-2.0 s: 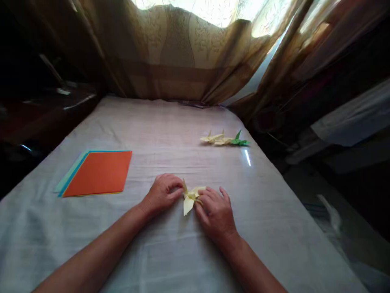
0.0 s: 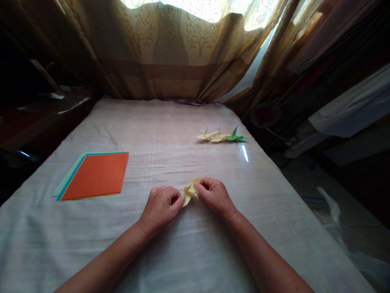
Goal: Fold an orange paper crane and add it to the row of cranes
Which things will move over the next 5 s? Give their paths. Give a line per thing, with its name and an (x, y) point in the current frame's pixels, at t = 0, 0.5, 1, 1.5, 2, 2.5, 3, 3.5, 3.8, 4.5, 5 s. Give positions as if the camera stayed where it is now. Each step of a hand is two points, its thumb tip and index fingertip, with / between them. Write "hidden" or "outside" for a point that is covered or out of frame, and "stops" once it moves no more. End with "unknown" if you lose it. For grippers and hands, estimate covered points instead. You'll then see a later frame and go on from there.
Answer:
pale yellow paper crane: (190, 191) (193, 191) (193, 191) (193, 191) (194, 185) (193, 185) (193, 184) (193, 185) (193, 183) stops
left hand: (183, 197)/(178, 208) (183, 198)/(179, 208) (183, 198)/(180, 201) (183, 196)/(179, 201) (182, 182)/(179, 189) (171, 187)/(172, 188) (179, 185)/(188, 182) (185, 184)/(189, 182) (187, 185)/(189, 184) (182, 185)/(184, 185) (182, 184)/(183, 183)
right hand: (196, 183)/(201, 192) (200, 182)/(205, 192) (200, 183)/(203, 192) (206, 180)/(207, 177) (210, 182)/(208, 177) (216, 194)/(209, 190) (200, 186)/(198, 181) (197, 187)/(196, 185) (198, 188)/(195, 188) (197, 188)/(193, 192) (195, 186)/(190, 193)

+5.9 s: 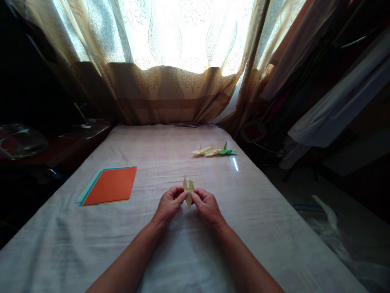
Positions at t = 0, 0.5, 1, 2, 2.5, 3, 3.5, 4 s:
left hand: (189, 192)/(188, 191) (192, 194)/(189, 196) (194, 198)/(191, 197) (191, 193)/(185, 198) (189, 194)/(184, 198) (188, 195)/(182, 198) (187, 195)/(181, 198) (180, 193)/(181, 195)
right hand: (190, 192)/(186, 195) (191, 192)/(192, 200) (193, 192)/(193, 194) (197, 191)/(194, 194) (196, 193)/(196, 185) (201, 192)/(201, 185) stops

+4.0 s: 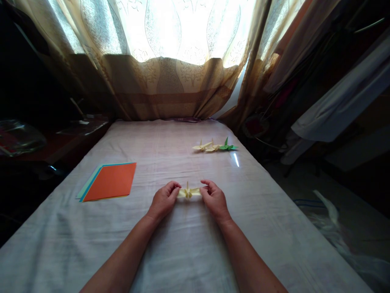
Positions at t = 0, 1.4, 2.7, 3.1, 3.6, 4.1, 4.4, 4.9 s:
left hand: (180, 189)/(181, 191) (182, 190)/(184, 189) (185, 191)/(186, 191) (184, 192)/(189, 190) stops
right hand: (201, 188)/(200, 183) (198, 189)/(194, 187) (191, 184)/(188, 184) (191, 183)/(190, 185) (192, 189)/(190, 190) (194, 189)/(194, 192) stops

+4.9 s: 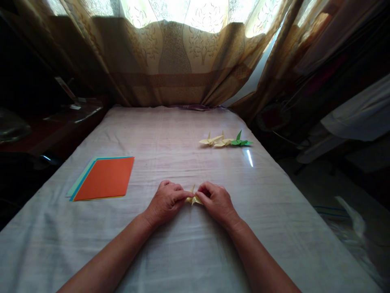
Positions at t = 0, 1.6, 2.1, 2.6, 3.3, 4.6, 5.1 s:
pale yellow paper crane: (193, 199) (188, 187) (187, 139) (191, 137) (192, 139) stops
left hand: (184, 197)/(193, 196) (176, 186)/(179, 181) (179, 137)/(179, 140) (186, 134)/(185, 135) (188, 138)/(187, 136) (159, 160)/(162, 160) (122, 182)/(117, 171)
right hand: (197, 193)/(198, 196) (203, 183)/(202, 182) (208, 168)/(204, 170) (207, 169)/(202, 171) (207, 169)/(202, 172) (208, 168)/(203, 170) (211, 181)/(206, 181)

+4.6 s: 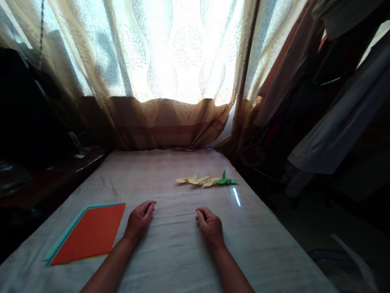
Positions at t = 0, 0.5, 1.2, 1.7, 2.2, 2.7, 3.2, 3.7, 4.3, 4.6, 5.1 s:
orange paper sheet: (93, 233) (93, 233) (93, 233) (93, 236) (94, 235) (117, 229) (185, 246) (186, 250) (182, 251) (182, 255) (180, 248)
left hand: (152, 206)/(155, 204) (112, 234)/(109, 221) (112, 250)/(109, 240) (111, 250)/(108, 242) (102, 249)/(99, 249) (128, 252)/(132, 247) (180, 269)/(179, 274) (156, 240)/(154, 220) (155, 246)/(159, 231) (157, 249)/(160, 247) (155, 265)/(156, 262)
right hand: (199, 211)/(195, 214) (202, 226)/(199, 227) (206, 249)/(204, 244) (207, 255)/(205, 248) (206, 254)/(205, 249) (206, 251)/(204, 247) (209, 254)/(201, 236) (204, 232)/(199, 231) (213, 251)/(201, 234) (204, 249)/(199, 246) (206, 250)/(203, 252)

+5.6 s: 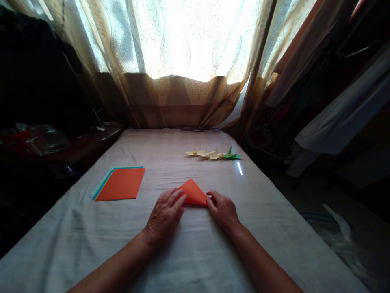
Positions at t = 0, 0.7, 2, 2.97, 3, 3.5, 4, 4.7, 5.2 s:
left hand: (181, 208)/(187, 197) (199, 226)/(200, 199) (199, 226)/(199, 200) (198, 223)/(199, 202) (198, 223)/(199, 202) (198, 223)/(200, 204) (198, 223)/(201, 203) (201, 225)/(203, 205) (187, 228)/(190, 208)
right hand: (209, 198)/(206, 196) (210, 198)/(207, 200) (209, 198)/(207, 200) (205, 210)/(201, 203) (205, 210)/(201, 203) (206, 214)/(207, 204) (219, 215)/(219, 207) (203, 225)/(204, 205) (204, 226)/(203, 206)

